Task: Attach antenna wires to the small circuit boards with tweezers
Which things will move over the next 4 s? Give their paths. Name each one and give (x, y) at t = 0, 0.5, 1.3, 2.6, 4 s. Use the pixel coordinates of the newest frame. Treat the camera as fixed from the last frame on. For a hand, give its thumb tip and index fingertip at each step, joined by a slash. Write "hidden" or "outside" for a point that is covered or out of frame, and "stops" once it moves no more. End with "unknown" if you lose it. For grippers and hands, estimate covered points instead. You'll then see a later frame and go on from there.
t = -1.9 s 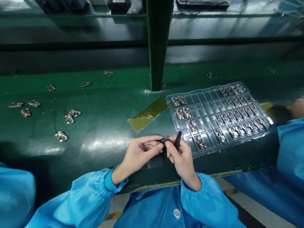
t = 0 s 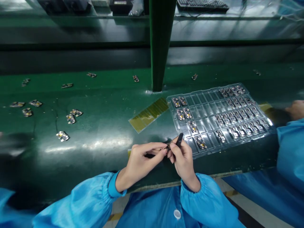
black tweezers: (179, 141) (199, 151) (190, 151) (193, 148) (223, 118)
small circuit board with antenna wire: (167, 147) (164, 144) (165, 146) (125, 71) (93, 77)
left hand: (166, 150)/(167, 145) (161, 143)/(163, 139) (162, 146)/(164, 143) (124, 72)/(122, 68) (165, 139)/(164, 138)
right hand: (169, 142)/(169, 147) (194, 150)/(186, 150) (173, 149)/(177, 148) (181, 145)/(184, 146) (220, 119)/(219, 115)

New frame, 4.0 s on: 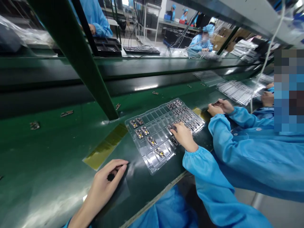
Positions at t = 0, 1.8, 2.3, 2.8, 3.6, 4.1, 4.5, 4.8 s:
black tweezers: (174, 128) (133, 194) (144, 165) (132, 191) (131, 192) (147, 167) (141, 154) (142, 154)
small circuit board with antenna wire: (171, 127) (124, 177) (113, 162) (120, 171) (121, 173) (121, 169) stops
left hand: (126, 167)/(127, 165) (116, 170)/(130, 166) (113, 161)/(118, 158) (121, 169)/(125, 166) (123, 170)/(128, 168) (123, 170)/(126, 165) (126, 175)/(129, 162) (124, 172)/(128, 159)
right hand: (172, 129)/(171, 126) (140, 174)/(130, 187) (136, 168)/(130, 166) (120, 201)/(119, 201) (120, 202)/(120, 201) (136, 174)/(140, 172) (130, 159)/(135, 157) (129, 159)/(135, 156)

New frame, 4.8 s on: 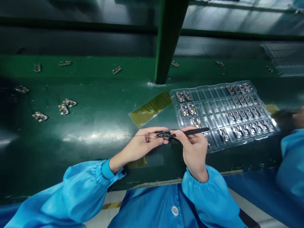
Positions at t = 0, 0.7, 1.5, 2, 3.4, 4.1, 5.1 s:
black tweezers: (191, 132) (189, 132) (189, 134) (189, 141) (190, 143) (186, 140) (191, 97)
small circuit board with antenna wire: (163, 135) (159, 137) (157, 137) hidden hidden (89, 36) (89, 36)
left hand: (166, 140)/(168, 129) (167, 140)/(167, 127) (167, 142)/(168, 130) (163, 133)/(166, 128) (160, 129)/(160, 127) unknown
right hand: (175, 131)/(180, 130) (174, 130)/(179, 130) (173, 131)/(178, 132) (170, 137)/(176, 137) (174, 139)/(179, 139) (173, 138)/(175, 137) (187, 98)/(186, 96)

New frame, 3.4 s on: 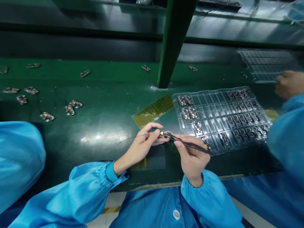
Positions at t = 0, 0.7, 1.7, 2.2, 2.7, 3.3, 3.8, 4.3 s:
black tweezers: (191, 145) (187, 143) (192, 101) (242, 109) (253, 132) (255, 148) (257, 148) (262, 135)
right hand: (176, 141)/(181, 141) (175, 140)/(177, 140) (188, 102)/(187, 100) (232, 110)/(231, 109) (242, 130)/(250, 127) (243, 144)/(259, 140) (250, 144)/(252, 148) (264, 144)/(261, 145)

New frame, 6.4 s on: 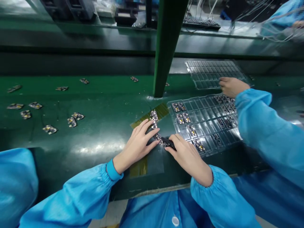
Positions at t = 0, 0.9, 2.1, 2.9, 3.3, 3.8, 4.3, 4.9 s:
black tweezers: (169, 143) (166, 164) (163, 151) (163, 149) (163, 150) (163, 147) (187, 138) (174, 137)
small circuit board with antenna wire: (162, 142) (162, 144) (150, 184) (153, 180) (153, 180) (153, 178) (153, 148) (157, 148)
left hand: (157, 140)/(159, 129) (161, 142)/(160, 150) (146, 178)/(150, 181) (148, 179)/(152, 179) (148, 180)/(151, 179) (148, 180)/(152, 179) (151, 148)/(154, 146) (158, 154)/(161, 141)
right hand: (168, 147)/(169, 144) (166, 150)/(157, 149) (151, 153)/(151, 152) (151, 153)/(152, 152) (151, 153)/(152, 153) (151, 149)/(154, 149) (174, 138)/(178, 137) (161, 140)/(165, 140)

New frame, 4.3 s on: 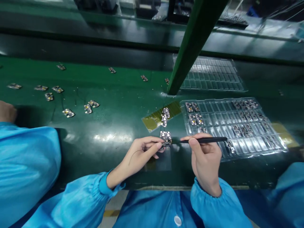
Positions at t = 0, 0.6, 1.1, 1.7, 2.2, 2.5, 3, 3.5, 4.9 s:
black tweezers: (202, 140) (186, 137) (187, 138) (187, 138) (189, 141) (186, 138) (186, 139) (187, 140) (195, 143)
left hand: (162, 145)/(164, 144) (168, 152)/(171, 140) (167, 153)/(171, 141) (167, 153)/(171, 142) (165, 151)/(169, 140) (166, 152)/(170, 140) (166, 152)/(169, 141) (165, 149)/(168, 140) (162, 141)/(161, 133)
right hand: (188, 138)/(192, 137) (173, 138)/(176, 139) (173, 139)/(176, 139) (174, 139)/(176, 139) (173, 142)/(176, 142) (172, 140)/(175, 139) (172, 140)/(175, 139) (171, 141)/(175, 140) (184, 140)/(186, 140)

